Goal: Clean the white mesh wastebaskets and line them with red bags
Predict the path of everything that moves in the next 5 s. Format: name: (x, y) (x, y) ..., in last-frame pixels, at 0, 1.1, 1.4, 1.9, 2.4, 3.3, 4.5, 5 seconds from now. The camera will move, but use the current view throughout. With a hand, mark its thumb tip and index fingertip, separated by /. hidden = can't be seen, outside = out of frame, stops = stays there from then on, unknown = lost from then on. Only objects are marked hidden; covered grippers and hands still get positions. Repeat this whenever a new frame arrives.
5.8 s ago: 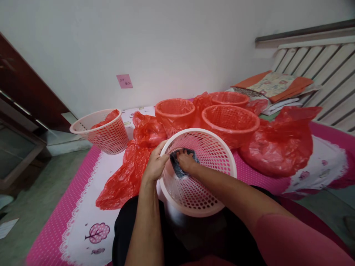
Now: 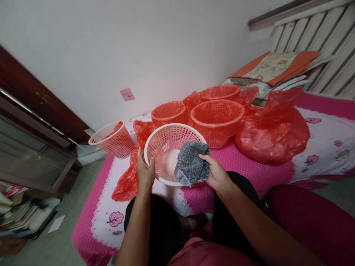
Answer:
white mesh wastebasket: (174, 154) (166, 145) stops
gray speckled cloth: (192, 163) (199, 162) (209, 180) (205, 177) (199, 176) (190, 172) (191, 181) (199, 178)
left hand: (154, 157)/(142, 146) (182, 161)/(183, 163) (177, 152)/(175, 158) (163, 163)/(161, 171) (172, 159)/(165, 164) (177, 169)/(177, 152) (174, 166)/(175, 164) (171, 171)/(176, 163)
right hand: (197, 155)/(194, 148) (207, 147)/(203, 145) (219, 149)/(224, 152) (224, 160)/(233, 167) (215, 154)/(220, 161) (205, 154)/(201, 147) (210, 159)/(198, 158) (211, 155)/(203, 157)

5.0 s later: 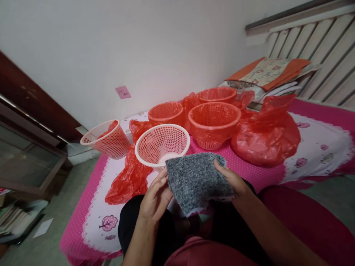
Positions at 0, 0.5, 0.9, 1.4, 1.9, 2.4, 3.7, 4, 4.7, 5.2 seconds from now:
white mesh wastebasket: (163, 149) (163, 149) (163, 149) (163, 149) (163, 149) (163, 149) (163, 149) (163, 149) (165, 151) (173, 159)
gray speckled cloth: (197, 182) (193, 192) (196, 203) (195, 204) (189, 202) (194, 189) (185, 196) (194, 189) (206, 197) (214, 211)
left hand: (169, 176)/(175, 167) (186, 182)/(181, 163) (183, 181)/(186, 177) (183, 186)/(185, 181) (174, 185)/(174, 177) (152, 172)/(165, 168) (166, 171)/(168, 169) (165, 173)/(168, 172) (164, 169)/(163, 170) (169, 186)/(166, 177)
right hand: (210, 159)/(201, 160) (203, 169)/(196, 170) (205, 184)/(201, 182) (203, 187)/(203, 188) (201, 184)/(202, 185) (206, 171)/(201, 171) (205, 176)/(194, 177) unknown

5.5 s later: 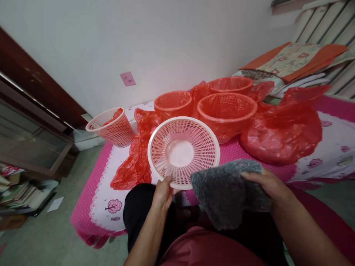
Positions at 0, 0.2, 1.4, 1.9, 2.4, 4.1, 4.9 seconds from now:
white mesh wastebasket: (184, 152) (184, 153) (191, 158) (192, 159) (193, 159) (191, 159) (190, 155)
gray speckled cloth: (226, 179) (231, 162) (180, 161) (181, 157) (178, 157) hidden (184, 183)
left hand: (175, 179)/(172, 167) (179, 176)/(178, 172) (184, 187)/(184, 177) (186, 188)/(185, 177) (186, 189)/(185, 178) (184, 187)/(184, 178) (176, 177)/(178, 175)

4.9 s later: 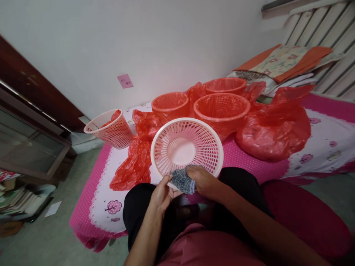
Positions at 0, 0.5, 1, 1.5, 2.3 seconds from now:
gray speckled cloth: (182, 181) (201, 188) (207, 169) (213, 165) (209, 166)
left hand: (174, 175)/(176, 173) (173, 177)/(173, 172) (160, 166)/(159, 164) (153, 156)/(153, 158) (157, 162)/(159, 153)
right hand: (190, 182)/(188, 183) (200, 182)/(198, 187) (213, 167)/(206, 166) (219, 161)/(214, 158) (214, 162)/(211, 162)

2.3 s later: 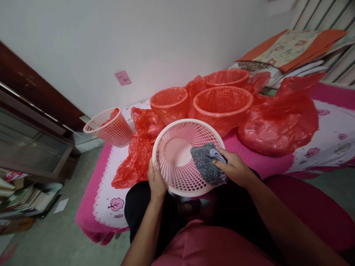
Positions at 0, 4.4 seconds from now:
gray speckled cloth: (209, 163) (174, 176)
right hand: (213, 160)/(211, 160) (170, 196)/(170, 182)

